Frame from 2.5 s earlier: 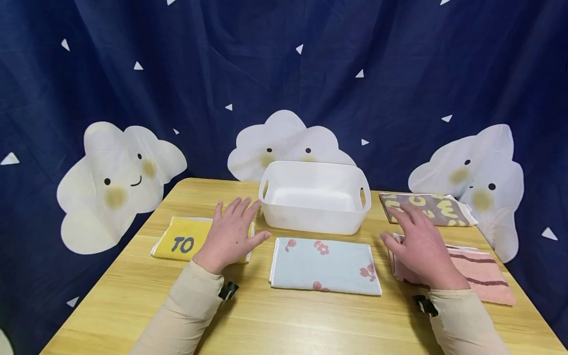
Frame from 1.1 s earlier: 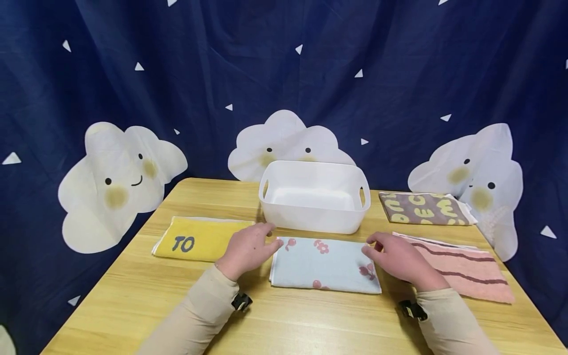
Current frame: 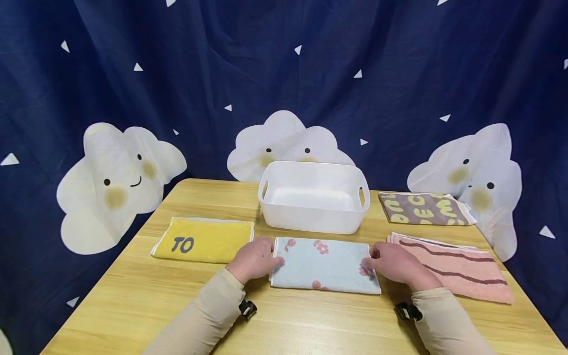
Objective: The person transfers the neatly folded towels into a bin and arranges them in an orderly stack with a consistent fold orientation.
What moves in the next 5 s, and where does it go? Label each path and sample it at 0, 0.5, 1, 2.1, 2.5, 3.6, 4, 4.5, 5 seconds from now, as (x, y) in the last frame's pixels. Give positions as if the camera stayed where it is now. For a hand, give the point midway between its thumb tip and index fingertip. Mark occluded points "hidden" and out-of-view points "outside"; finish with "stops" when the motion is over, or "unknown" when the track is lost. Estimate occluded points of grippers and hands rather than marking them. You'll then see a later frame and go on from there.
light blue floral towel: (325, 265) (325, 265) (325, 265) (326, 266) (325, 266) (326, 260) (324, 255) (321, 246) (320, 232)
left hand: (276, 260) (274, 263) (273, 266) (274, 268) (274, 267) (274, 258) (270, 253) (268, 244) (267, 227)
right hand: (367, 264) (367, 270) (368, 271) (368, 273) (370, 271) (375, 260) (374, 257) (375, 251) (374, 237)

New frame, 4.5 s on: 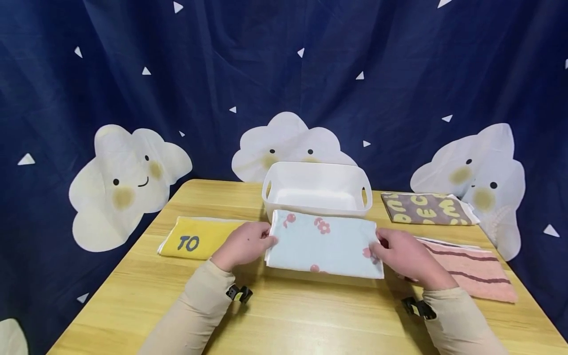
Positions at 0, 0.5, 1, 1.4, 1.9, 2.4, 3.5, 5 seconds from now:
light blue floral towel: (324, 244) (323, 230) (321, 213) (320, 198) (319, 182) (317, 169) (315, 181) (315, 200)
left hand: (271, 242) (271, 226) (267, 212) (267, 197) (268, 181) (270, 169) (273, 178) (275, 180)
right hand: (377, 249) (376, 235) (373, 219) (371, 203) (368, 187) (364, 174) (354, 185) (353, 188)

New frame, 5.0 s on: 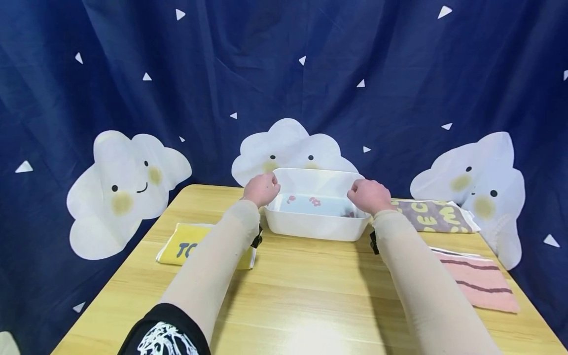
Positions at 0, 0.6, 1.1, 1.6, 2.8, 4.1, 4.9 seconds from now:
yellow towel with blue letters: (197, 241) (197, 241) (197, 241) (197, 241) (197, 241) (210, 246) (218, 249)
left hand: (275, 186) (275, 186) (276, 186) (276, 184) (257, 197) (235, 235) (243, 251)
right hand: (354, 194) (369, 187) (364, 196) (364, 195) (363, 196) (365, 195) (367, 193)

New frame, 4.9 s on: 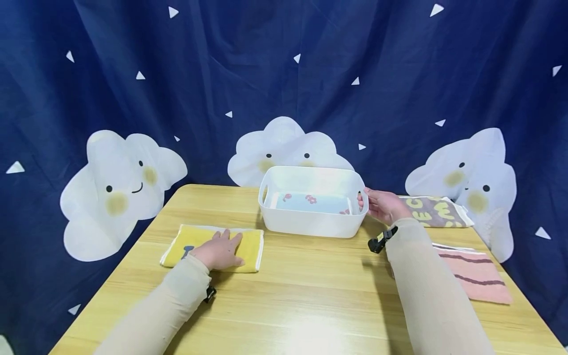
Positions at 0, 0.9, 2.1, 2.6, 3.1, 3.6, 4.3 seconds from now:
yellow towel with blue letters: (215, 248) (250, 255) (307, 261) stops
left hand: (240, 249) (279, 257) (336, 263) (332, 264) (315, 248) (279, 237) (262, 261)
right hand: (362, 191) (363, 191) (362, 192) (366, 194) (367, 224) (358, 254) (353, 262)

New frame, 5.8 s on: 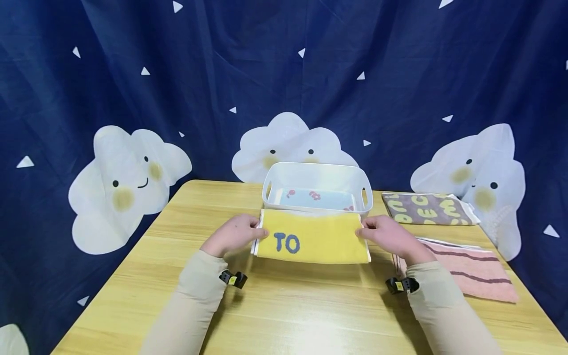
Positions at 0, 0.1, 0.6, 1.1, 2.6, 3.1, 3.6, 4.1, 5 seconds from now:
yellow towel with blue letters: (311, 237) (311, 234) (312, 217) (315, 205) (318, 183) (318, 187) (316, 199) stops
left hand: (264, 237) (263, 234) (260, 218) (267, 203) (276, 183) (275, 185) (272, 180) (266, 177) (265, 185)
right hand: (364, 235) (364, 232) (366, 217) (364, 205) (360, 183) stops

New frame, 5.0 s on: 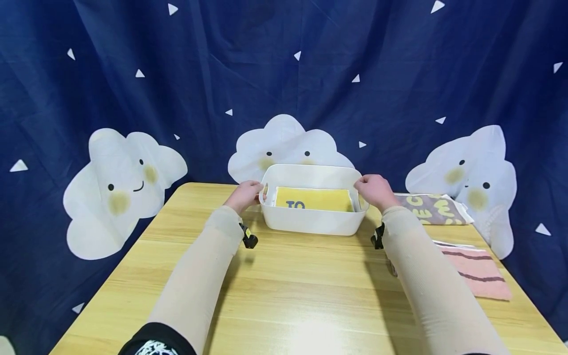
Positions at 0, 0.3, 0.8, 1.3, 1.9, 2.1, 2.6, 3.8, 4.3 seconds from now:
pink striped towel: (461, 268) (461, 268) (461, 268) (461, 268) (461, 268) (461, 268) hidden (392, 261) (367, 266)
right hand: (358, 187) (357, 186) (358, 185) (374, 190) (398, 230) (407, 242) unknown

